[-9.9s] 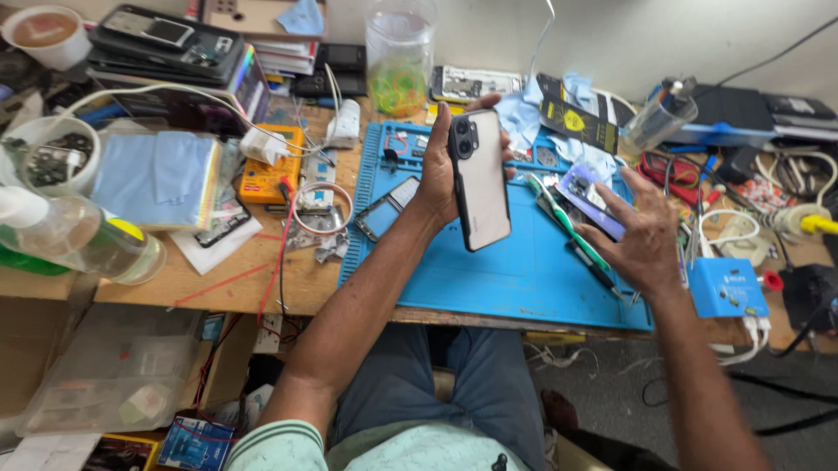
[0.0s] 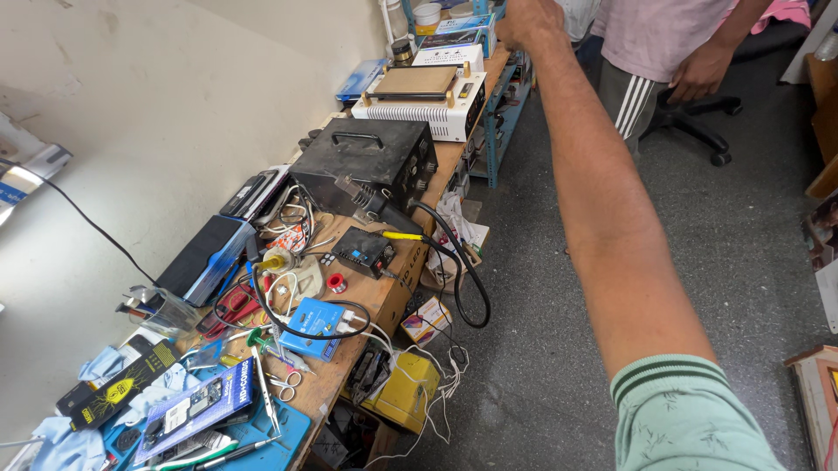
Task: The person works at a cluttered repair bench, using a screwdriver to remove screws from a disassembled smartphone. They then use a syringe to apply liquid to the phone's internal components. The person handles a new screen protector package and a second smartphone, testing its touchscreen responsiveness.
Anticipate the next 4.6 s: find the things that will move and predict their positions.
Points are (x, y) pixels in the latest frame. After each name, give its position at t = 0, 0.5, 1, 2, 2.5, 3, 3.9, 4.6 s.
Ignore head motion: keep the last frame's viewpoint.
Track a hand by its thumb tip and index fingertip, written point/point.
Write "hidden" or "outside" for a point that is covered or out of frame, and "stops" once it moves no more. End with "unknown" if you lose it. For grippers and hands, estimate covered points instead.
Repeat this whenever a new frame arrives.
holographic ESD screen protector box: hidden hidden hidden hidden hidden hidden (407, 325) (352, 397)
holographic ESD screen protector box: hidden hidden hidden hidden hidden hidden (388, 346) (321, 402)
right hand: (489, 20)/(503, 13) (460, 77)/(455, 36) (510, 273)/(489, 228) (561, 100)/(571, 47) (565, 70)/(609, 45) unknown

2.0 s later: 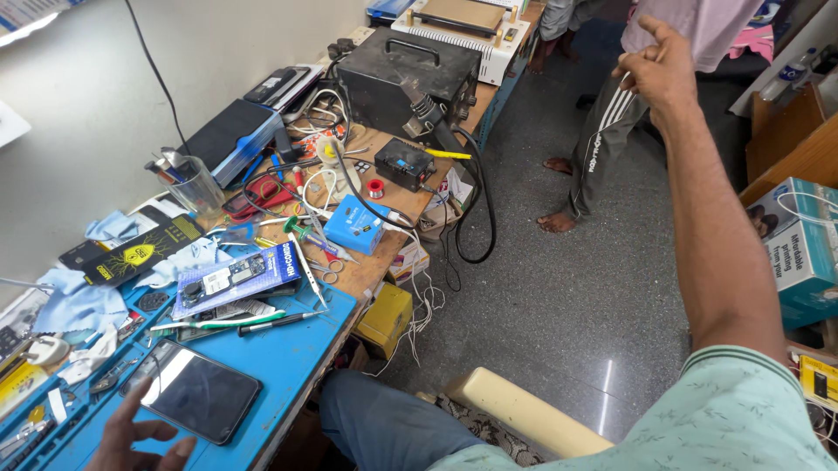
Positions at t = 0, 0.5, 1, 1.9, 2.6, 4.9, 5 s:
holographic ESD screen protector box: hidden hidden hidden (463, 227) (421, 273) (436, 333) (465, 374)
holographic ESD screen protector box: hidden hidden hidden (439, 244) (390, 276) hidden hidden
left hand: (187, 434)/(134, 386) (176, 443)/(170, 392) (285, 446)/(234, 378) (466, 271)/(408, 207) (396, 316)/(394, 228) (448, 343)/(529, 259) (419, 399)/(484, 305)
right hand: (618, 56)/(638, 9) (634, 26)/(667, 16) unknown

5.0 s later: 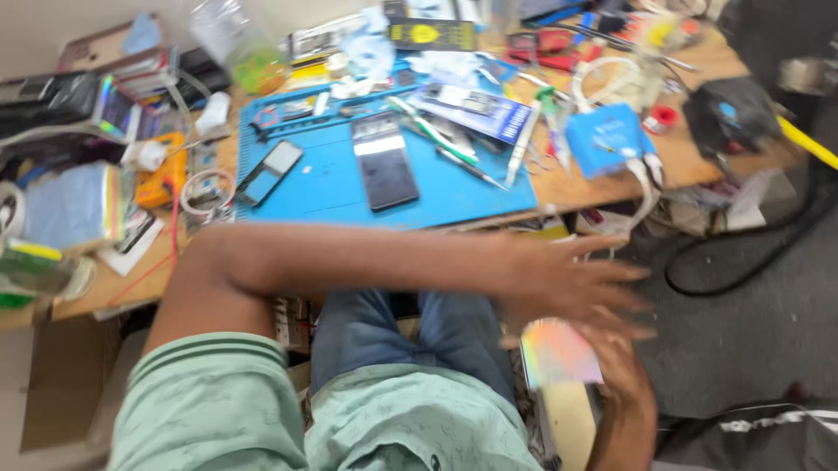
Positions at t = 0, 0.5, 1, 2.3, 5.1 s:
holographic ESD screen protector box: (560, 351) (336, 241) (299, 241) (306, 226) hidden
left hand: (509, 321)/(652, 319) (337, 302)/(286, 212) (298, 283)/(246, 219) (302, 275)/(264, 201) unknown
right hand: (575, 317)/(563, 305) (412, 214)/(425, 158) (379, 215)/(373, 182) (366, 215)/(350, 200) unknown

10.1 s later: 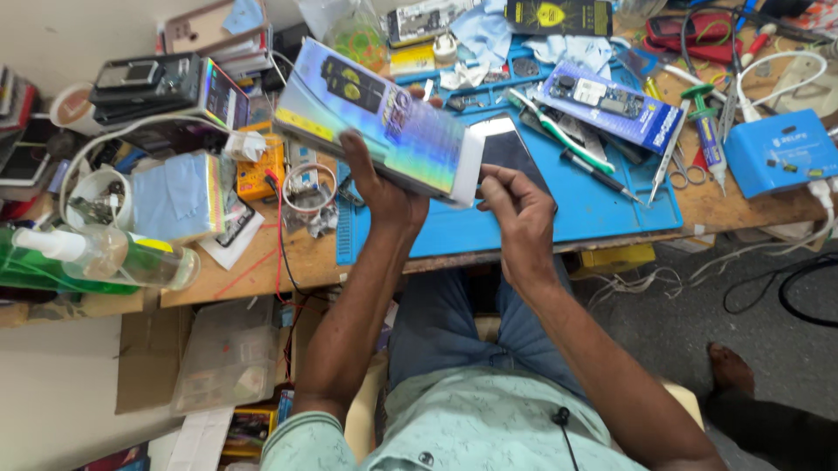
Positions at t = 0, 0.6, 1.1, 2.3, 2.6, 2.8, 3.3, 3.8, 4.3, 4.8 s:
holographic ESD screen protector box: (376, 124) (392, 149) (326, 162) (419, 235) (488, 328) (495, 329) (488, 341) (489, 347) (779, 10) (688, 43)
screen protector in a white sleeve: hidden (458, 192) (579, 161) (508, 171) stops
left hand: (338, 142)/(388, 92) (332, 141)/(406, 105) (265, 162)/(328, 113) (453, 269)/(426, 183) (467, 328)/(459, 278) (497, 322)/(464, 276) (483, 292)/(485, 286) (478, 308)/(479, 288) (448, 285)/(435, 246) (432, 262)/(424, 230)
right hand: (486, 184)/(479, 173) (487, 189)/(462, 178) (632, 209)/(627, 215) (534, 163)/(510, 141) (489, 240)/(479, 234) (515, 242)/(506, 238) (529, 289)/(517, 277) (512, 321)/(508, 294) (832, 8)/outside (581, 181)/(611, 136)

